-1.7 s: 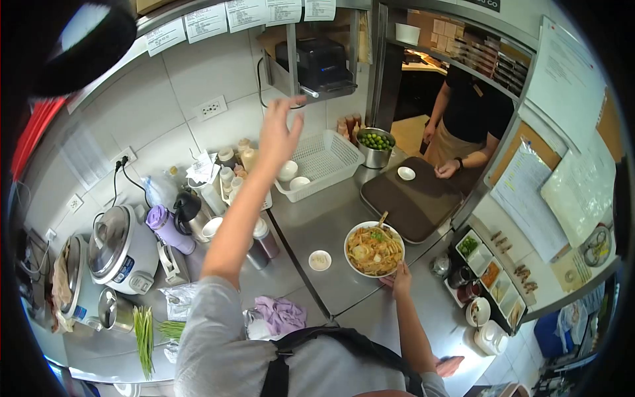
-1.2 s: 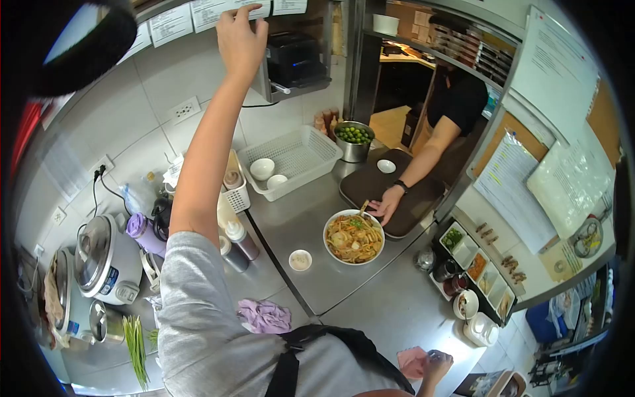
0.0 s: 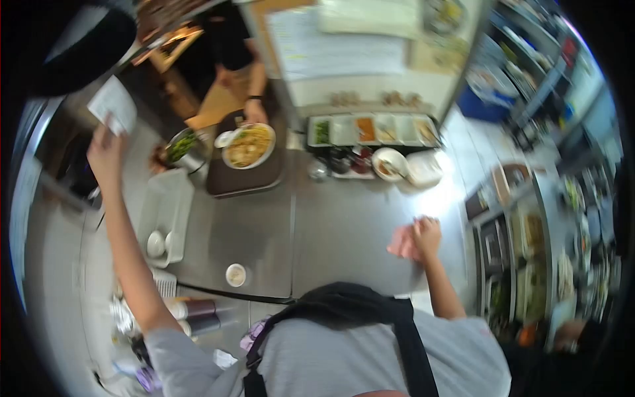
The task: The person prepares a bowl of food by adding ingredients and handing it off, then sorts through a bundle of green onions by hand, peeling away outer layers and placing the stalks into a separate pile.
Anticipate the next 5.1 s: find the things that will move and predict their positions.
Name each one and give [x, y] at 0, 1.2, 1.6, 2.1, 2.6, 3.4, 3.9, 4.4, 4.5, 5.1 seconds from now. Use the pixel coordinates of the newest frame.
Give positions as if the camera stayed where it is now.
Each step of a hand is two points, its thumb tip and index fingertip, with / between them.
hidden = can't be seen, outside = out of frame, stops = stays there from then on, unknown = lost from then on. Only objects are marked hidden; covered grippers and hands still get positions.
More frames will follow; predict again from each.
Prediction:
paper order ticket: [113, 105] [359, 220] [359, 219] [353, 218] [348, 218] [344, 215] [70, 109] hidden hidden hidden
pink cloth: [404, 242] [404, 242] [404, 242] [404, 242] [404, 242] [404, 242] [410, 231] stops
wooden clothespin: [208, 237] [208, 237] [208, 237] [208, 237] [208, 237] [208, 237] [208, 237] [208, 237] [208, 237] [299, 211]
left hand: [121, 132]/[110, 113] [349, 237]/[347, 224] [348, 237]/[348, 224] [347, 236]/[345, 222] [348, 237]/[344, 221] [345, 237]/[341, 222] [73, 130]/[67, 117] [133, 166]/[126, 165] [180, 206]/[172, 199] [283, 218]/[281, 206]
right hand: [416, 221]/[421, 224] [399, 229]/[402, 224] [396, 218]/[396, 213] [362, 233]/[362, 231] [352, 230]/[352, 228] [351, 233]/[352, 230] [361, 235]/[364, 233] [362, 230]/[359, 227] [362, 231]/[359, 227] [299, 204]/[297, 196]

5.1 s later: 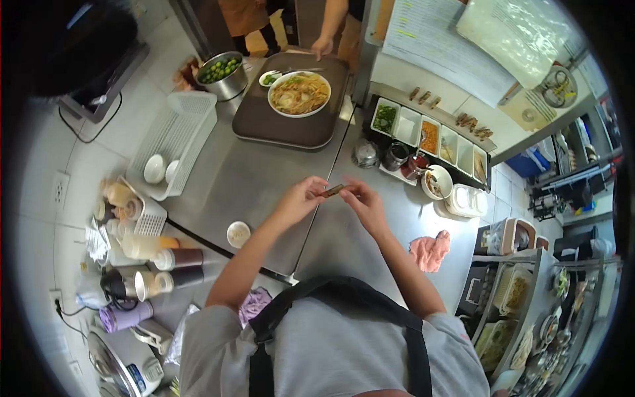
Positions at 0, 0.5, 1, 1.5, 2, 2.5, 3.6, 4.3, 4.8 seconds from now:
pink cloth: [430, 251] [430, 251] [430, 251] [430, 251] [430, 251] [421, 230] hidden [451, 251] [451, 250]
wooden clothespin: [333, 191] [408, 83] hidden hidden hidden hidden hidden hidden hidden
left hand: [322, 198]/[324, 183] [262, 180]/[252, 159] [118, 131]/[106, 115] unknown
right hand: [347, 191]/[347, 180] [409, 78]/[412, 76] [406, 134]/[410, 125] [403, 168]/[404, 159] [391, 221]/[392, 213] [411, 234]/[415, 225] [488, 272]/[484, 273] [436, 225]/[440, 230] [437, 223]/[440, 228]

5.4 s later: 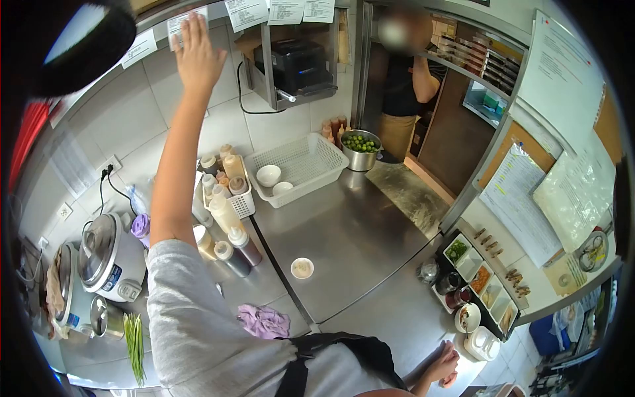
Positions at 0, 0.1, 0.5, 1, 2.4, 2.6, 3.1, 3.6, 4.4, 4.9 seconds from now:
pink cloth: [449, 377] [448, 378] [448, 377] [427, 355] [395, 334] stops
paper order ticket: [187, 26] [196, 24] [208, 20] [208, 20] hidden hidden hidden hidden hidden hidden
paper order ticket: [139, 48] [139, 48] [139, 48] [155, 38] hidden hidden hidden hidden hidden hidden
left hand: [223, 43]/[203, 14] [230, 42]/[212, 12] [202, 35]/[172, 16] [193, 56]/[166, 28] [191, 331]/[188, 329] [183, 321]/[182, 319] [171, 312]/[170, 304] [179, 317]/[177, 313] [201, 339]/[199, 330] [185, 329]/[184, 322]
right hand: [452, 347]/[451, 353] [452, 347]/[451, 354] [450, 348]/[450, 354] [422, 337]/[420, 335] [234, 354]/[233, 351] [218, 346]/[218, 343] [205, 334]/[206, 331] [190, 319]/[190, 316] [208, 332]/[214, 329] [196, 319]/[202, 316]

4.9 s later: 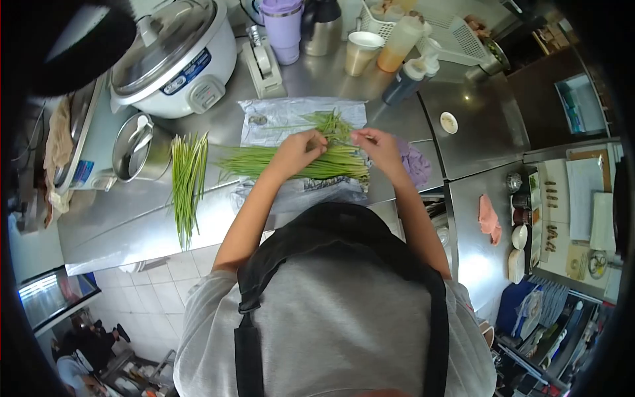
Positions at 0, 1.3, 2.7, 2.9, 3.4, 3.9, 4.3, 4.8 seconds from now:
green onion stalk: [322, 143] [297, 138] [310, 123] [293, 121] [263, 110] [179, 176] hidden hidden
left hand: [323, 150]/[321, 141] [307, 127]/[314, 142] [299, 104]/[315, 110] [285, 99]/[297, 105] [257, 99]/[265, 101] [186, 161]/[177, 153] [287, 142]/[288, 127] [326, 145]/[327, 139]
right hand: [353, 137]/[354, 136] [369, 116]/[364, 109] [314, 131]/[307, 134] [324, 128]/[316, 130] [306, 143]/[293, 150] [344, 137]/[344, 134] [349, 145]/[350, 141] [353, 143]/[354, 140]

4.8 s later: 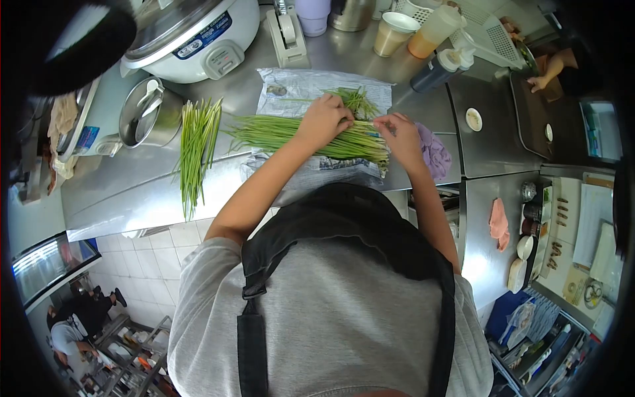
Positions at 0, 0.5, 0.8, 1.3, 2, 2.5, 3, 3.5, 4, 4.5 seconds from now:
green onion stalk: [332, 121] [330, 113] [311, 72] [277, 53] [265, 65] [189, 138] hidden hidden hidden hidden
green onion stalk: hidden hidden hidden hidden hidden hidden hidden [326, 129] [328, 120] [319, 112]
left hand: [348, 124]/[350, 118] [349, 113]/[347, 109] [320, 67]/[331, 70] [263, 37]/[278, 28] [251, 51]/[264, 41] [194, 117]/[188, 107] [325, 122]/[328, 115] [329, 132]/[328, 125] [341, 124]/[340, 119] [332, 115]/[329, 112]
right hand: [377, 126]/[378, 122] [383, 105]/[379, 103] [388, 104]/[381, 100] [366, 114]/[371, 107] [344, 104]/[334, 118] [376, 130]/[375, 127] [362, 126]/[363, 122] [369, 136]/[368, 129] [365, 126]/[363, 117] [395, 106]/[397, 97]

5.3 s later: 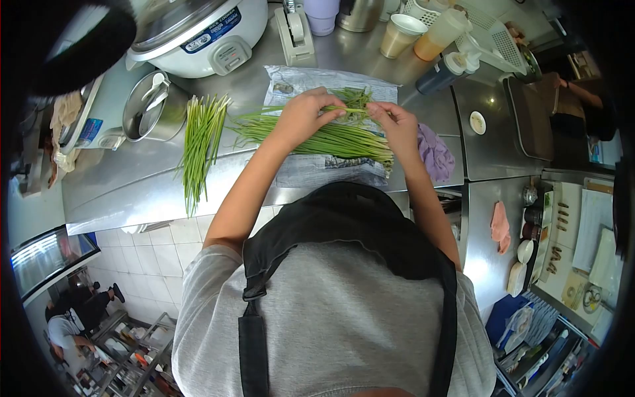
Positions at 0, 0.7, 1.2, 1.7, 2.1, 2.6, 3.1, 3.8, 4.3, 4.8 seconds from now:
green onion stalk: [317, 110] [321, 113] [318, 111] [319, 102] [330, 94] [300, 59] [303, 68] [305, 78] [305, 82] [270, 69]
left hand: [342, 114]/[340, 107] [348, 116]/[344, 111] [335, 113]/[333, 110] [331, 101]/[336, 105] [336, 88]/[345, 90] [279, 10]/[299, 1] [275, 13]/[287, 4] [274, 15]/[284, 7] [271, 15]/[281, 10] [230, 26]/[237, 21]
right hand: [371, 109]/[370, 105] [371, 110]/[366, 106] [425, 95]/[419, 90] [368, 112]/[371, 101] [361, 106]/[360, 105] [334, 114]/[320, 115] [339, 112]/[325, 115] [329, 124]/[312, 129] [328, 131]/[311, 139] [348, 117]/[340, 119]

